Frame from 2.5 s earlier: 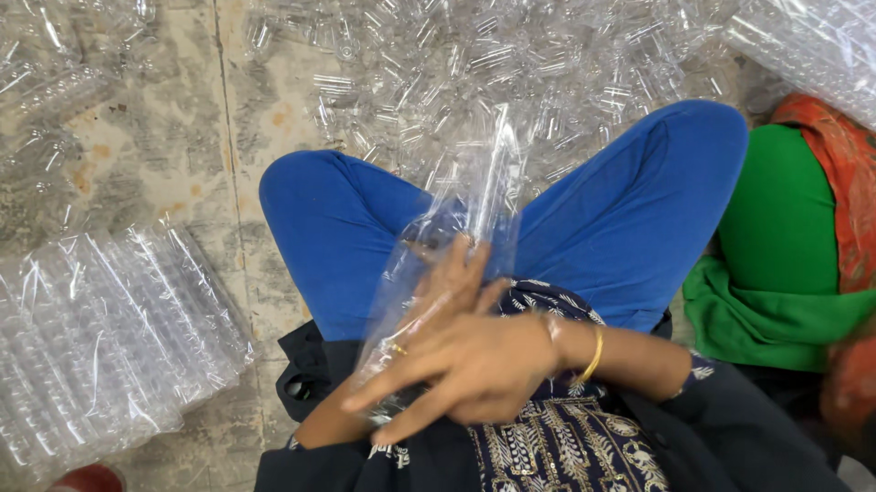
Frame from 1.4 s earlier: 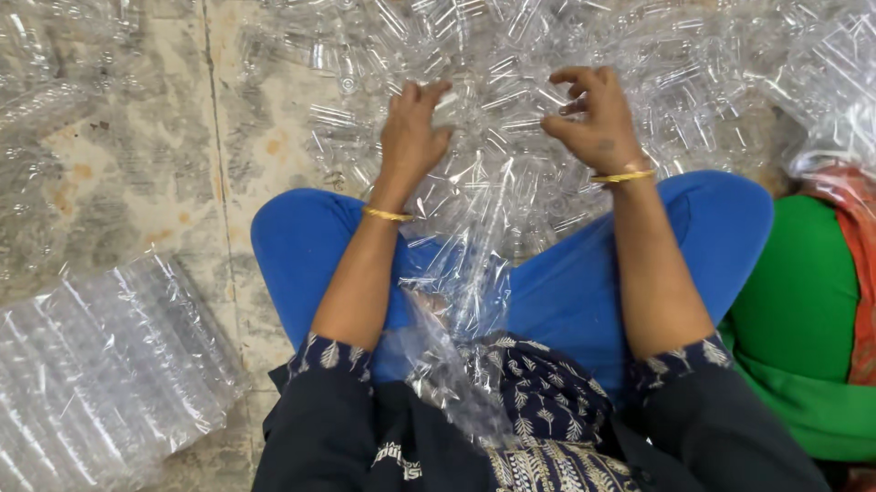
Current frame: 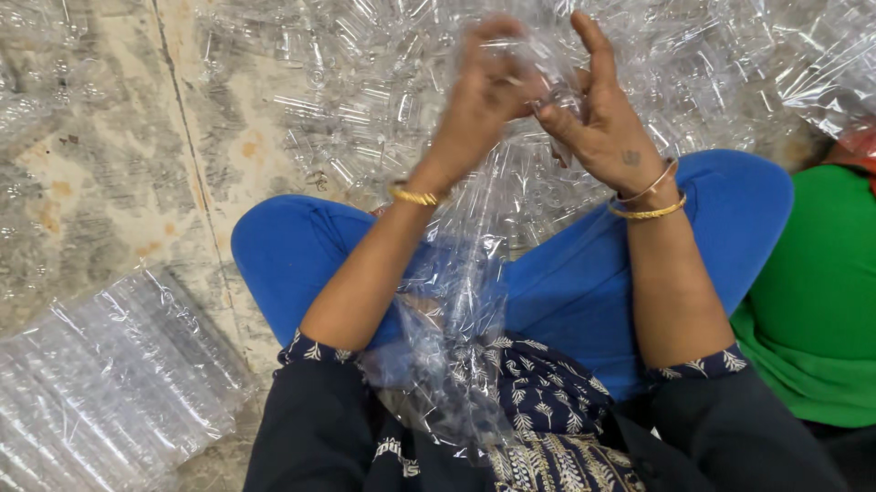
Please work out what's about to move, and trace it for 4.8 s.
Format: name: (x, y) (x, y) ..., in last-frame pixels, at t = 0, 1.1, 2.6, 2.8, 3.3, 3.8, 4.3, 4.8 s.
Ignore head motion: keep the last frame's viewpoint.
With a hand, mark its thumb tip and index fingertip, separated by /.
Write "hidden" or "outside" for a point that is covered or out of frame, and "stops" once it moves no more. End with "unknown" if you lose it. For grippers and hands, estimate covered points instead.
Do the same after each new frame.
stack of clear plastic cups: (550, 85) (536, 125) (603, 74) (632, 61) (608, 61) (546, 127) (399, 242) (393, 249)
left hand: (532, 78)/(508, 22) (491, 143)/(537, 89) (450, 42)/(428, 3) (440, 86)/(434, 44) (394, 58)/(394, 38) (416, 101)/(426, 37) (293, 262)/(234, 193) (381, 321)/(350, 275)
right hand: (545, 111)/(582, 22) (523, 155)/(535, 107) (659, 37)/(580, 55) (704, 17)/(614, 44) (661, 36)/(588, 53) (592, 90)/(512, 125) (475, 274)/(488, 214) (441, 435)/(423, 431)

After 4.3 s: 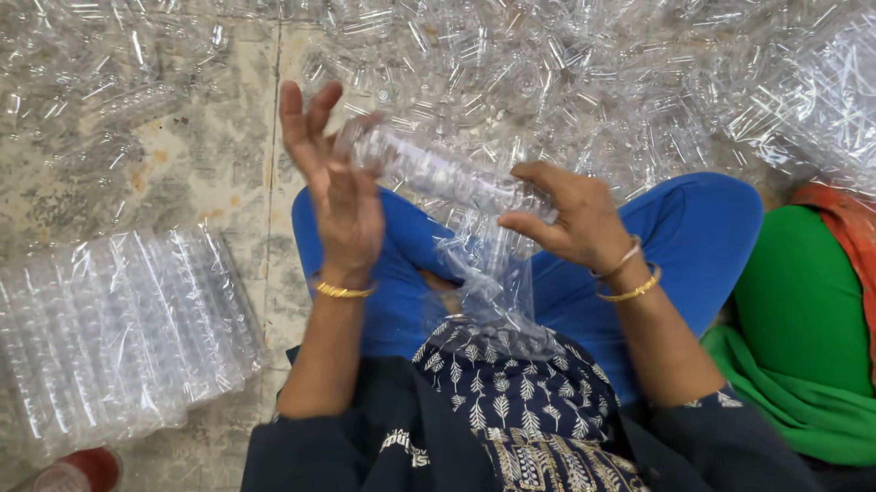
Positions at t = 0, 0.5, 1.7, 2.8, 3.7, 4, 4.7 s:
clear plastic bag: (495, 273) (495, 273) (442, 250) (431, 287) (384, 322) (403, 343) (440, 319)
stack of clear plastic cups: (445, 175) (429, 211) (440, 248) (452, 262) (408, 296) (437, 316) hidden
left hand: (366, 163)/(338, 103) (407, 278)/(388, 231) (421, 314)/(414, 286) (456, 356)/(449, 317) (292, 312)/(300, 300) (334, 323)/(353, 322) (320, 123)/(297, 112)
right hand: (500, 220)/(514, 179) (456, 356)/(445, 330) (391, 366)/(331, 340) (331, 417)/(301, 420) (395, 262)/(399, 239) (408, 298)/(432, 283) (633, 156)/(657, 145)

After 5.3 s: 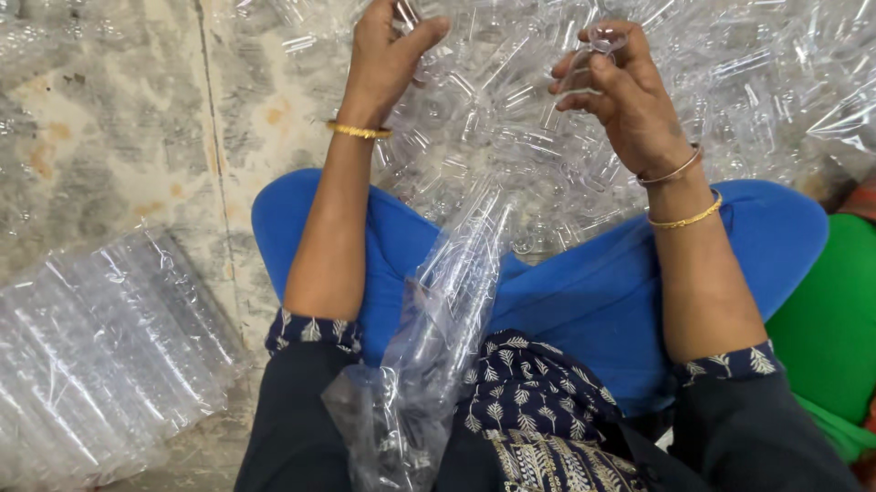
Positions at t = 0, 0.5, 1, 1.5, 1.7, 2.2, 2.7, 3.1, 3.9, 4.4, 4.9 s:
stack of clear plastic cups: (591, 61) (578, 69) (546, 113) (530, 127) (531, 109) (519, 166) (575, 99) (605, 77) (604, 64) (575, 77) (632, 64)
left hand: (436, 32)/(418, 27) (553, 80)/(554, 70) (518, 114)/(520, 114) (500, 78)/(526, 77) (503, 80)/(531, 87) (486, 86)/(437, 18) (465, 50)/(452, 20) (515, 79)/(517, 11) (481, 111)/(476, 88) (524, 73)/(477, 14) (535, 169)/(528, 121)
right hand: (596, 66)/(589, 39) (551, 85)/(575, 61) (536, 116)/(554, 79) (509, 162)/(532, 107) (519, 134)/(544, 80) (540, 136)/(514, 75) (613, 51)/(558, 38) (649, 30)/(596, 30) (656, 43)/(600, 22) (626, 50)/(554, 63) (705, 23)/(627, 31)

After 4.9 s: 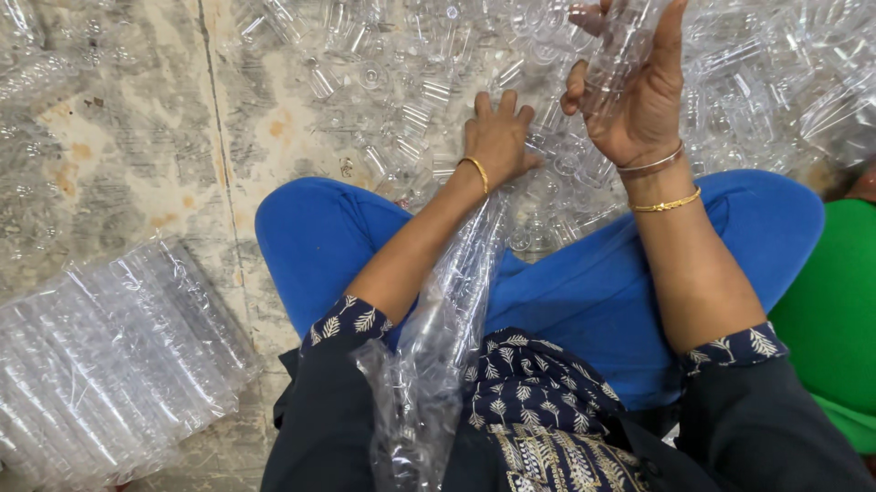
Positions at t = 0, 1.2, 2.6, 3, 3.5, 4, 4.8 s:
clear plastic bag: (438, 335) (438, 335) (431, 269) (424, 288) (452, 270) stops
stack of clear plastic cups: (619, 57) (454, 134) (414, 256) (408, 261) hidden hidden hidden
left hand: (534, 166)/(525, 120) (361, 134)/(380, 61) (377, 355)/(363, 330) (411, 320)/(373, 278) (225, 213)/(200, 189) (413, 35)/outside (501, 59)/(487, 19)
right hand: (687, 12)/(612, 25) (547, 179)/(503, 189) (377, 402)/(307, 405) (333, 439)/(258, 444) (612, 78)/(641, 29) (542, 77)/outside (542, 79)/(557, 21)

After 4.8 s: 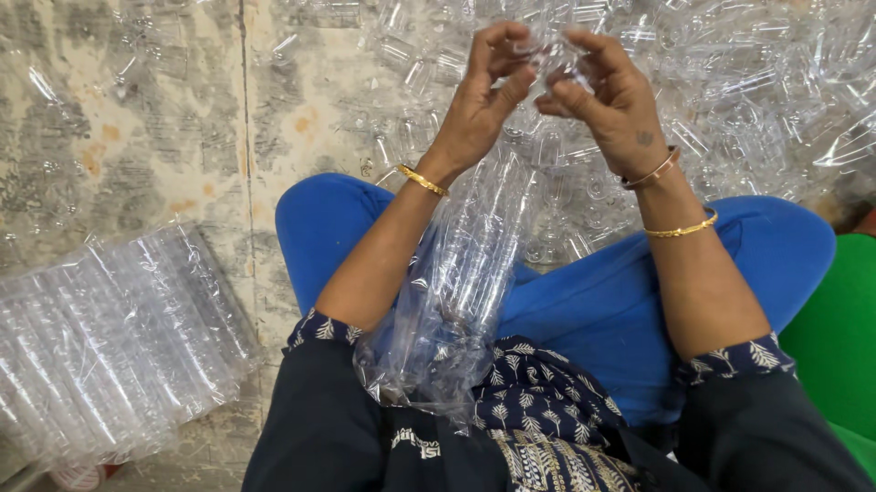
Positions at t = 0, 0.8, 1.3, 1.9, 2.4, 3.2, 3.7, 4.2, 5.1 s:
stack of clear plastic cups: (561, 66) (605, 62) (621, 50) (588, 65) (551, 74) (635, 38) (622, 56) (623, 52) (445, 180)
left hand: (524, 74)/(513, 35) (527, 92)/(528, 81) (501, 59)/(483, 26) (486, 71)/(474, 27) (512, 81)/(519, 45) (453, 23)/outside (467, 36)/outside outside (378, 199)/(338, 108)
right hand: (563, 95)/(581, 41) (571, 80)/(580, 48) (595, 57)/(608, 42) (619, 50)/(570, 35) (571, 66)/(550, 59) (684, 15)/outside (671, 15)/(597, 30) (671, 12)/(601, 27) (514, 235)/(500, 195)

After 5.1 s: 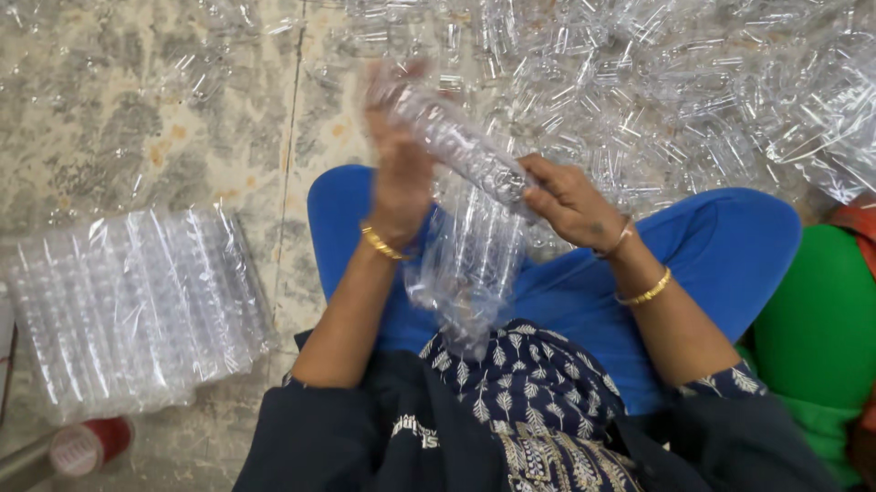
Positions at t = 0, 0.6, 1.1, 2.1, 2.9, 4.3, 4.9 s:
clear plastic bag: (475, 253) (475, 253) (445, 232) (463, 261) stops
stack of clear plastic cups: (458, 141) (380, 241) (419, 230) hidden hidden hidden hidden
stack of clear plastic cups: hidden hidden hidden hidden (586, 86) (580, 93) (565, 111)
left hand: (404, 137)/(377, 71) (366, 306)/(346, 260) (382, 328)/(368, 293) (309, 235)/(301, 187) (452, 84)/(432, 43) (503, 100)/(493, 56) (496, 85)/(506, 63)
right hand: (516, 197)/(505, 172) (446, 317)/(422, 304) (384, 328)/(342, 312) (553, 169)/(528, 151) (564, 96)/(591, 57) (606, 69)/(569, 73) (558, 102)/(548, 94)

